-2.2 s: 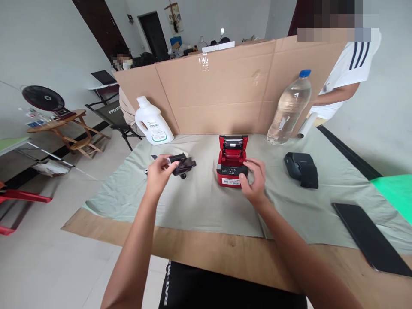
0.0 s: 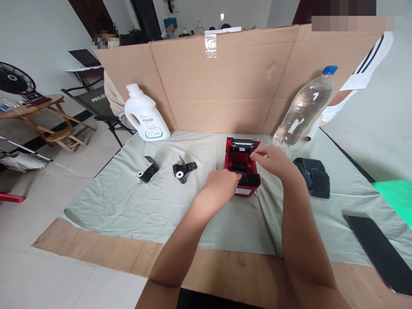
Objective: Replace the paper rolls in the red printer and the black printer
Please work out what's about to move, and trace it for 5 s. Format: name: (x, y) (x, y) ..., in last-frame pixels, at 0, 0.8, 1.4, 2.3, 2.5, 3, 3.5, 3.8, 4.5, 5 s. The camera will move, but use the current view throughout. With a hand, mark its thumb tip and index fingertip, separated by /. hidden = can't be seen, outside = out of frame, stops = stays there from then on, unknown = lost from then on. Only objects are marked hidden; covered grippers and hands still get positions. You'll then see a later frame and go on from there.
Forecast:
black paper roll with white core: (239, 170) (237, 168) (237, 169) (244, 158) (246, 161) (238, 166) (240, 167) (239, 169) (241, 174) hidden
left hand: (234, 181)/(239, 186) (229, 185)/(237, 185) (226, 173)/(230, 170) (240, 164)/(245, 151) (243, 168)/(245, 162) (237, 172)/(237, 164) (240, 192)/(244, 182) (237, 189)/(243, 184) (234, 196)/(243, 196) (238, 200)/(242, 201)
right hand: (253, 155)/(250, 160) (242, 168)/(238, 166) (238, 169)/(236, 171) (247, 155)/(241, 150) (247, 160)/(241, 157) (245, 166)/(239, 166) (243, 168)/(238, 167) (253, 158)/(251, 162) (262, 150)/(253, 142) (257, 161)/(260, 172)

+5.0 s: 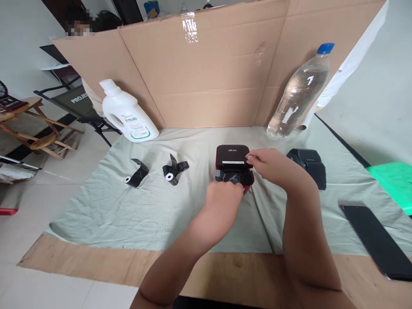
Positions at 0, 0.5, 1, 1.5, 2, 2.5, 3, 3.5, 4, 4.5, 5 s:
red printer with black lid: (234, 167) (233, 170) (232, 172) (234, 172) (225, 168) (142, 134) (152, 142) (152, 145) stops
black paper roll with white core: (136, 176) (136, 176) (136, 176) (136, 176) (136, 176) (136, 176) (136, 176) (136, 176) (143, 171) (215, 163) (173, 188)
left hand: (230, 201)/(234, 202) (223, 164)/(219, 161) (222, 166)/(218, 162) (219, 170)/(219, 158) (208, 169)/(209, 155) (120, 132)/(126, 121) (135, 137)/(142, 133) (137, 156)/(129, 151) (154, 173)/(153, 173) (215, 166)/(214, 158) (177, 188)/(173, 181)
right hand: (248, 158)/(251, 169) (248, 161)/(254, 173) (249, 164)/(248, 175) (241, 190)/(246, 166) (224, 184)/(238, 157) (144, 150)/(154, 130) (151, 152)/(160, 141) (178, 152)/(182, 143) (248, 182)/(248, 176) (252, 180)/(251, 175) (277, 170)/(289, 162)

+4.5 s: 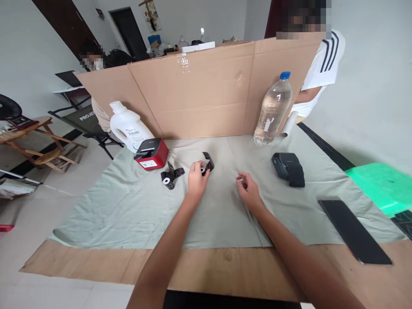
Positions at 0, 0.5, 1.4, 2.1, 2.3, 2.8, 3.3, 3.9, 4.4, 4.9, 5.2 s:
black portable printer: (288, 167) (288, 167) (225, 178) (225, 185) stops
black paper roll with white core: (206, 167) (169, 190) (166, 189) stops
left hand: (207, 170)/(205, 163) (172, 190)/(169, 185) (168, 188)/(162, 180) (208, 193)/(214, 180) (209, 193)/(215, 181) (206, 193)/(216, 184) (207, 193)/(216, 180) (208, 193)/(215, 178) (209, 184)/(215, 169) (218, 174)/(222, 172) (222, 179)/(224, 178)
right hand: (238, 180)/(238, 176) (260, 170)/(269, 163) (219, 187)/(238, 171) (230, 185)/(241, 173) (235, 183)/(243, 174) (234, 184)/(241, 175) (238, 183)/(243, 176) stops

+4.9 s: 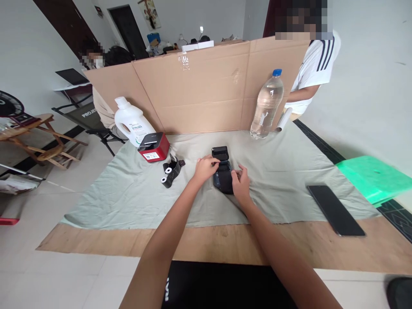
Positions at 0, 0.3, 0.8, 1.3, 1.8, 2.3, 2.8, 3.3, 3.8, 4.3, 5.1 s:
black paper roll with white core: (167, 180) (167, 180) (167, 180) (167, 180) (167, 180) (167, 180) (167, 180) (200, 177) (221, 161) stops
black paper roll with white core: (222, 166) (224, 163) (152, 170) (135, 189) (133, 188) (149, 179) stops
left hand: (216, 164)/(220, 162) (221, 169)/(222, 168) (153, 173)/(149, 177) (131, 193)/(131, 195) (133, 190)/(128, 189) (151, 185)/(147, 180) (169, 184)/(167, 178) (201, 181)/(205, 172) (223, 163)/(226, 158) (218, 167)/(219, 162) (215, 166)/(219, 160)
right hand: (233, 171)/(237, 165) (234, 171)/(238, 166) (234, 170)/(237, 166) (234, 170)/(237, 167) (234, 170)/(237, 167) (234, 170)/(237, 167) (234, 171)/(236, 166) (212, 187)/(210, 180) (223, 180)/(228, 172) stops

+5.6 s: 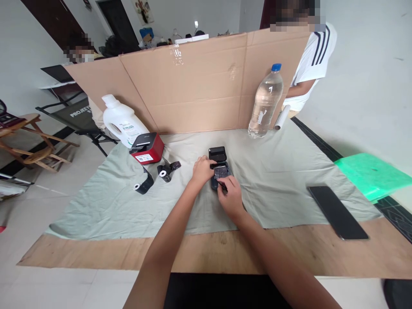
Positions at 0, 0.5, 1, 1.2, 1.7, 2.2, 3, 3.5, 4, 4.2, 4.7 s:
left hand: (211, 169)/(217, 163) (209, 169)/(219, 168) (211, 168)/(220, 169) (213, 168)/(220, 170) (214, 168)/(220, 168) (216, 169)/(219, 168) (217, 166)/(217, 164) (213, 157)/(217, 148) (214, 167)/(221, 163) (215, 171)/(221, 170) (217, 169)/(219, 164)
right hand: (221, 185)/(217, 182) (222, 186)/(218, 188) (218, 191)/(216, 193) (218, 192)/(215, 193) (218, 190)/(215, 190) stops

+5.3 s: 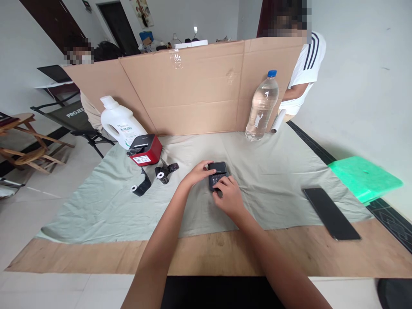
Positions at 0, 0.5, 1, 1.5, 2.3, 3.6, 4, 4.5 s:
black portable printer: (218, 175) (218, 175) (218, 175) (219, 177) (219, 177) (262, 157) (264, 159) (264, 160)
right hand: (216, 190)/(213, 190) (217, 190)/(213, 190) (213, 190)/(213, 187) (222, 168)/(220, 161) (222, 169)/(220, 162) (256, 160)/(272, 147) (257, 161)/(275, 148) (258, 162)/(276, 149)

